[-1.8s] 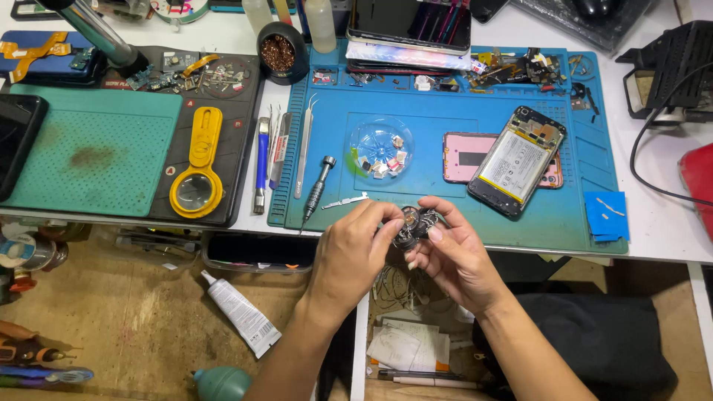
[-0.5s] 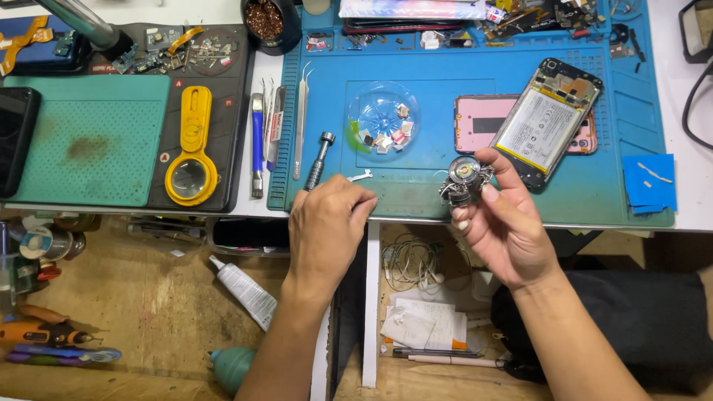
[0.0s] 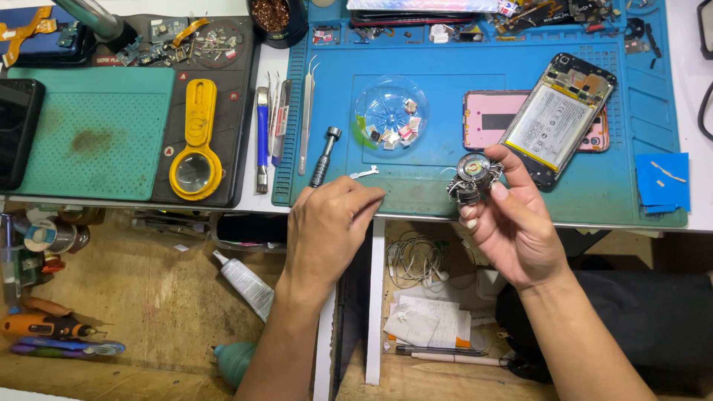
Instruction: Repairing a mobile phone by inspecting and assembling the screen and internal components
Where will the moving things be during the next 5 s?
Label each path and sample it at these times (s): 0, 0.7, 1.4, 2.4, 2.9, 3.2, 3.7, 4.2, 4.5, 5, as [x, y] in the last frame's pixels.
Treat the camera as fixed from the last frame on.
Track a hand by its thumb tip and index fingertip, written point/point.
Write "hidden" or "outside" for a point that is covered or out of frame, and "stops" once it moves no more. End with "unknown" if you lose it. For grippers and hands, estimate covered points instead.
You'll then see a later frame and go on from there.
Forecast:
small metal spider-shaped gadget: [475, 177] [476, 177] [477, 179] [479, 180] [479, 180] [479, 180] [479, 179] [442, 199] [428, 207] [437, 216]
left hand: [378, 203]/[386, 198] [376, 205]/[381, 199] [374, 201]/[371, 198] [367, 185]/[368, 193] [363, 180]/[366, 192] [369, 185]/[370, 197] [350, 177]/[356, 185] [412, 213]/[411, 210] [413, 216]/[410, 215] [423, 220]/[424, 213]
right hand: [497, 191]/[489, 153] [500, 191]/[492, 152] [497, 192]/[494, 155] [500, 191]/[496, 157] [500, 193]/[496, 157] [501, 191]/[497, 158] [499, 191]/[494, 156] [462, 206]/[454, 173] [434, 218]/[424, 184] [434, 222]/[424, 190]

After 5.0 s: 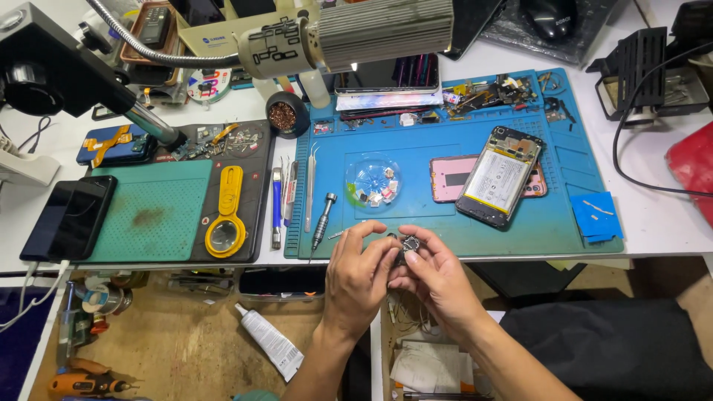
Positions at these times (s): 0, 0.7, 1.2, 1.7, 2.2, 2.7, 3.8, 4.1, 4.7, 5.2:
small metal spider-shaped gadget: [407, 247] [402, 242] [396, 244] [364, 176] [541, 90] stops
clear round plastic dish of SIM cards: [373, 184] [373, 184] [373, 184] [373, 184] [373, 184] [372, 180] [544, 95] stops
opened black phone body with exposed battery: [500, 177] [500, 177] [500, 177] [500, 177] [500, 177] [500, 177] [500, 177] [500, 177] [500, 177] [490, 188]
left hand: [393, 249]/[395, 245] [416, 273]/[374, 204] [403, 257]/[401, 229] [370, 191]/[378, 163] [352, 166]/[365, 146] [352, 154]/[354, 168] [514, 62]/[514, 70] [507, 85]/[502, 90] [446, 338]/[458, 352] [446, 349]/[460, 362]
right hand: [407, 254]/[400, 231] [415, 250]/[410, 222] [408, 253]/[404, 215] [431, 238]/[420, 230] [431, 244]/[418, 239] [433, 242]/[419, 243] [428, 262]/[426, 261] [424, 250]/[412, 247] [507, 222]/[481, 220] [520, 188]/[467, 167]

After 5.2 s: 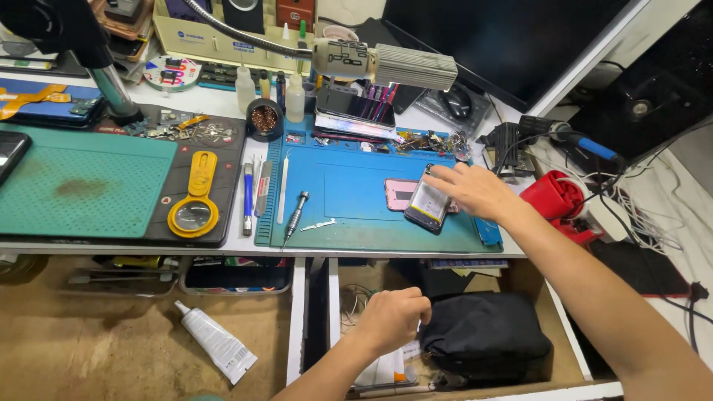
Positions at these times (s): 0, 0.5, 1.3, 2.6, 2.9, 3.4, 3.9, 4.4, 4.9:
opened black phone body with exposed battery: [431, 199] [427, 199] [425, 193] [407, 249] [406, 251] [401, 251] [402, 251] [406, 249] [452, 235]
left hand: [407, 317]/[422, 322] [405, 312]/[420, 319] [402, 297]/[421, 292] [413, 269]/[410, 269] [403, 263]/[407, 284] [395, 259]/[401, 287] [401, 263]/[403, 286] [404, 265]/[402, 291] [372, 252]/[384, 238]
right hand: [456, 197]/[425, 176] [443, 200]/[408, 195] [436, 198]/[405, 194] [406, 247]/[388, 234] [409, 246]/[391, 232] [408, 244]/[390, 229] [408, 244]/[390, 229] [411, 244]/[394, 229] [459, 222]/[454, 209]

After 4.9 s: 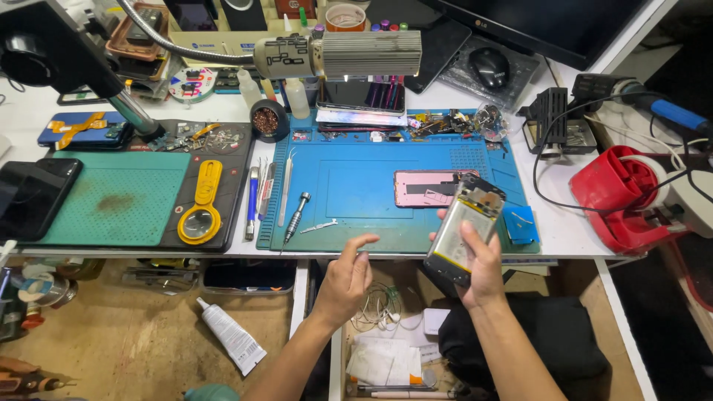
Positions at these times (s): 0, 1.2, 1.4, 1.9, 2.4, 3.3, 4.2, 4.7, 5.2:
opened black phone body with exposed battery: [465, 235] [436, 238] stops
pink phone screen assembly with flex cable: [437, 188] [437, 188] [437, 188] [437, 188] [437, 188] [437, 188] [428, 171] [383, 237] [395, 244]
small pink SIM card tray: [437, 196] [437, 196] [437, 196] [437, 196] [433, 198] hidden hidden [359, 193] [359, 193]
left hand: [361, 258]/[377, 242] [425, 269]/[438, 203] [422, 269]/[437, 204] [425, 191]/[431, 184] [433, 197]/[431, 197] [414, 197]/[416, 174] [417, 203]/[424, 141] [379, 281]/[361, 200] [392, 310]/[347, 237]
right hand: [463, 223]/[462, 206] [441, 259]/[422, 261] [437, 258]/[417, 268] [422, 272]/[407, 285] [406, 278]/[389, 291] [388, 282]/[374, 298] [388, 277]/[376, 294] [400, 257]/[380, 254] [386, 265]/[388, 258]

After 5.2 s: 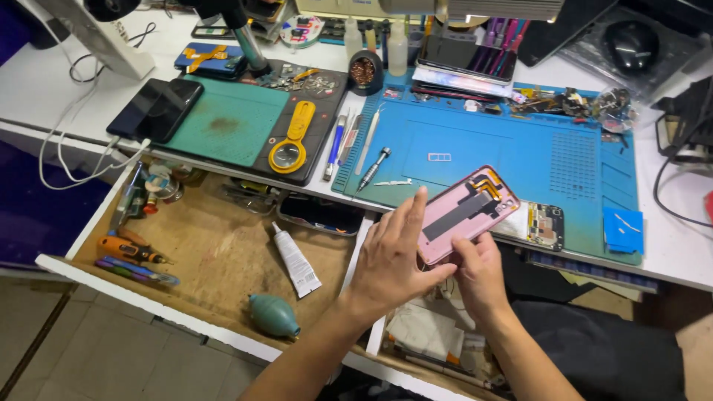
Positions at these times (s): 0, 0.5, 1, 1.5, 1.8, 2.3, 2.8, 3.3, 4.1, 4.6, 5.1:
pink phone screen assembly with flex cable: [466, 215] [420, 238] [421, 238] [411, 246] [409, 251] [403, 256] [408, 255] [404, 255] stops
teal rubber air blower bulb: [273, 315] [273, 315] [273, 315] [282, 325] [282, 306] [343, 188] [424, 187] [418, 183] [405, 187] [410, 197] [409, 181]
left hand: [451, 271]/[423, 188] [265, 213]/[293, 214] [269, 266]/[291, 243] [269, 336]/[297, 311] [272, 315]/[298, 293] [307, 194]/[321, 154] [384, 152]/[419, 170] [380, 151]/[407, 161] [382, 148]/[388, 177] [387, 161]/[399, 186] [382, 145]/[409, 164]
right hand: [453, 230]/[456, 225] [427, 255]/[426, 249] [429, 255]/[421, 248] [422, 260]/[412, 258] [420, 263]/[404, 252] [416, 267]/[394, 252] [419, 269]/[402, 263] [417, 267]/[397, 258] stops

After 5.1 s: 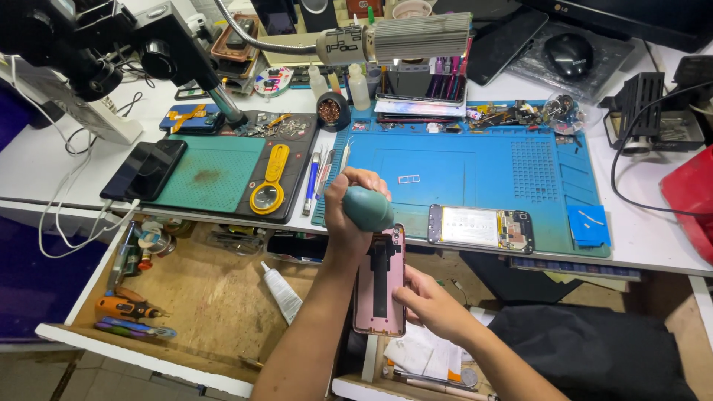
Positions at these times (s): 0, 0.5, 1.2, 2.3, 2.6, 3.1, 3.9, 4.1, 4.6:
pink phone screen assembly with flex cable: [380, 280] [380, 279] [379, 280] [411, 248] [412, 248] [410, 250] [409, 246] [422, 235] [428, 232]
teal rubber air blower bulb: [367, 208] [365, 215] [364, 212] [279, 357] stops
white glue tube: [283, 294] [283, 294] [283, 294] [286, 302] [287, 290] [313, 279] [278, 273] stops
left hand: [341, 178]/[369, 191] [334, 188]/[365, 197] [339, 179]/[365, 199] [269, 305]/[288, 285] [270, 302]/[274, 285] [301, 288]/[303, 278] [303, 263]/[300, 269] [317, 227]/[320, 205] [387, 260]/[400, 235]
right hand: [394, 290]/[375, 285] [395, 290]/[380, 288] [395, 292]/[381, 290] [419, 264]/[418, 264] [421, 266]/[419, 266] [417, 266]/[415, 265] [417, 261]/[417, 261] [431, 251]/[427, 247] [434, 242]/[427, 238]

